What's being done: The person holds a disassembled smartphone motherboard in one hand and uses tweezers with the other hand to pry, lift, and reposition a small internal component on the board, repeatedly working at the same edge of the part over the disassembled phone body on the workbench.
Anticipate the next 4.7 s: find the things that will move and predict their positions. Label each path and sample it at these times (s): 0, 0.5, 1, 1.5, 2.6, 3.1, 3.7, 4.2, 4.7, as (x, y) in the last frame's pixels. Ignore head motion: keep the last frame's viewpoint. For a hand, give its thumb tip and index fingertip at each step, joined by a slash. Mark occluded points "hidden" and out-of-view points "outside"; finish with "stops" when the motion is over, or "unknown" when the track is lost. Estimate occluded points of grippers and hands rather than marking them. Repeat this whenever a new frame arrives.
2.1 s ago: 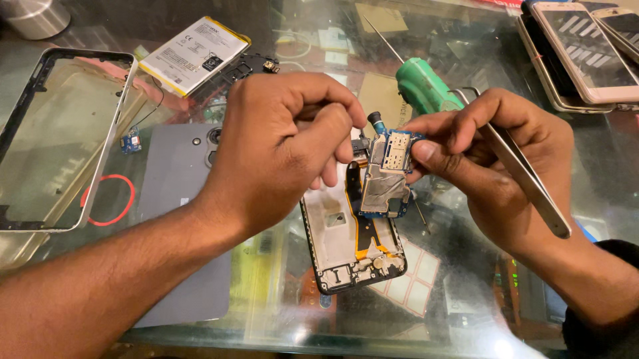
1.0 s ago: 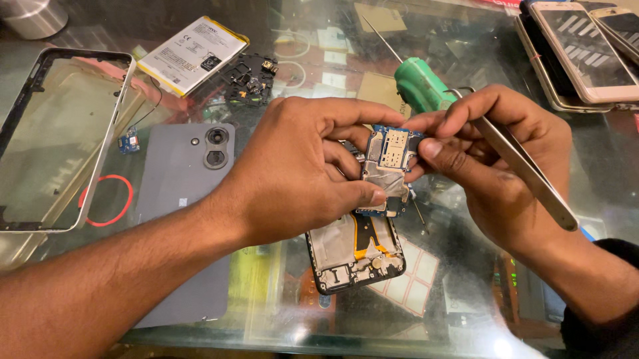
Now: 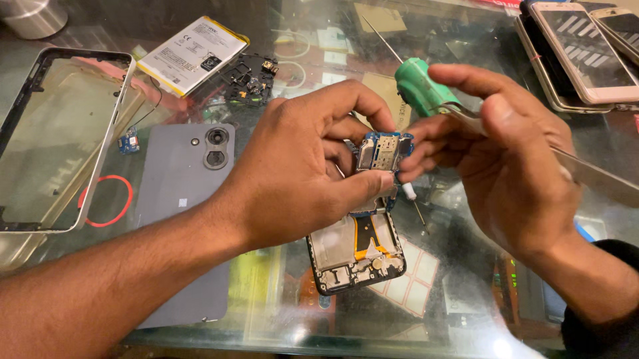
curved metal tweezers: (555, 157) (530, 171) (535, 150) (524, 168) (528, 157) (529, 164) (537, 140) (527, 144) (526, 140)
right hand: (490, 110)/(447, 92) (453, 161)/(463, 135) (474, 151)/(451, 122) (434, 167)/(438, 134) (434, 174)/(435, 141) (437, 152)/(438, 134) (467, 147)/(461, 119) (443, 167)/(441, 148) (442, 157)/(439, 144)

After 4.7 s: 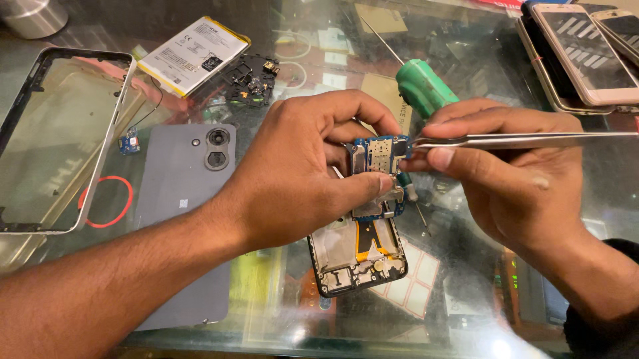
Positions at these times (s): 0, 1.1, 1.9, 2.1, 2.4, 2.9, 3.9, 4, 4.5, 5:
right hand: (444, 158)/(442, 145) (449, 157)/(443, 133) (440, 157)/(437, 135) (436, 158)/(436, 138) (438, 160)/(436, 134) stops

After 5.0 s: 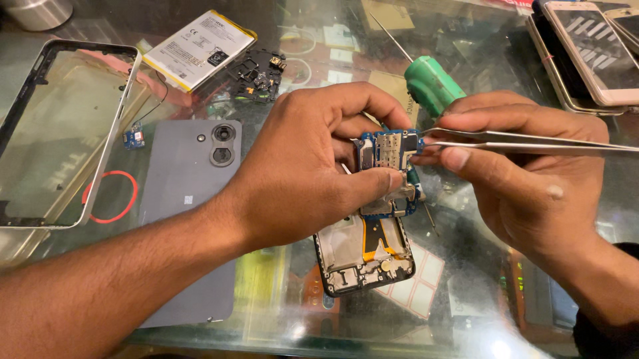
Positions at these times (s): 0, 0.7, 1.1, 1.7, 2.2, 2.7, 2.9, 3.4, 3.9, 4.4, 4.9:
right hand: (453, 158)/(452, 130) (453, 157)/(452, 132) (453, 156)/(452, 131) (452, 156)/(453, 129) (451, 155)/(452, 129) (444, 152)/(446, 136) (453, 146)/(452, 133) (456, 147)/(454, 132) stops

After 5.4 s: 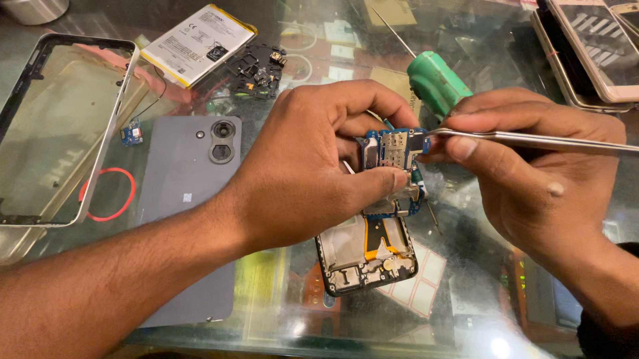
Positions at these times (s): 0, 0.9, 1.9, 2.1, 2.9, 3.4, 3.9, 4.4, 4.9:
blue smartphone motherboard: (393, 173) (394, 172) (388, 182) (392, 186) (390, 185) (389, 182) (394, 191) stops
curved metal tweezers: (539, 141) (539, 140) (536, 171) (536, 186) (531, 209) (534, 190) (535, 197) (533, 201) (529, 207)
left hand: (398, 176)/(407, 131) (397, 176)/(408, 128) (397, 185)/(405, 141) (405, 189)/(409, 144) (399, 188)/(406, 146) (399, 184)/(404, 145) (397, 193)/(409, 156) (403, 189)/(413, 151) (396, 193)/(408, 157)
right hand: (464, 142)/(461, 128) (462, 142)/(464, 126) (444, 163)/(447, 142) (437, 169)/(449, 153) (427, 184)/(430, 168) (430, 175)/(438, 160) (430, 175)/(439, 164) (432, 186)/(439, 169) (426, 184)/(430, 172)

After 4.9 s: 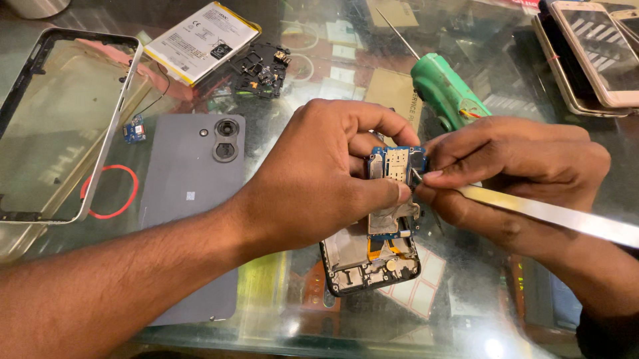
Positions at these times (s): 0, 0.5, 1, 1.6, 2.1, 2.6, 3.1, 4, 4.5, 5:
blue smartphone motherboard: (394, 192) (393, 194) (400, 193) (399, 199) (402, 199) (400, 199) (399, 199) (387, 175) (388, 176) (397, 186)
curved metal tweezers: (531, 208) (532, 209) (538, 206) (537, 196) (533, 207) (534, 205) (540, 191) (550, 156) (545, 170) (539, 184)
left hand: (399, 193)/(411, 158) (400, 194)/(410, 160) (408, 194)/(418, 161) (404, 199)/(416, 158) (409, 201)/(410, 161) (407, 199)/(407, 161) (405, 200)/(407, 161) (398, 176)/(408, 132) (399, 174)/(411, 135) (408, 188)/(423, 147)
right hand: (428, 184)/(433, 173) (429, 184)/(431, 172) (435, 185)/(445, 172) (434, 182)/(444, 170) (436, 189)/(442, 174) (432, 187)/(441, 177) (445, 181)/(456, 174) (448, 172)/(461, 154) (438, 171)/(444, 151) (436, 181)/(447, 159)

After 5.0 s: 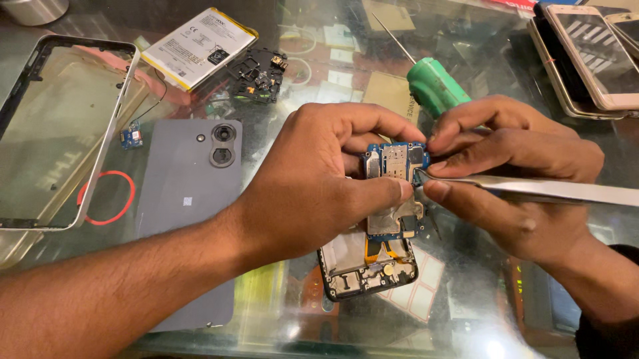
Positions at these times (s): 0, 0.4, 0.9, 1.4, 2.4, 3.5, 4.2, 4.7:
blue smartphone motherboard: (393, 190) (396, 193) (394, 189) (399, 189) (393, 184) (397, 192) (402, 188) (404, 178)
curved metal tweezers: (534, 188) (534, 182) (539, 172) (536, 188) (539, 189) (537, 194) (531, 188) (539, 182)
left hand: (404, 193)/(419, 152) (408, 192)/(423, 154) (404, 191)/(417, 147) (410, 188)/(423, 145) (405, 182)/(415, 141) (405, 192)/(420, 149) (407, 185)/(418, 142) (412, 175)/(420, 129)
right hand: (433, 186)/(444, 164) (433, 186)/(445, 168) (444, 176)/(458, 160) (439, 182)/(446, 165) (450, 183)/(454, 170) (441, 180)/(447, 176) (431, 174)/(440, 168) (442, 164)/(454, 165)

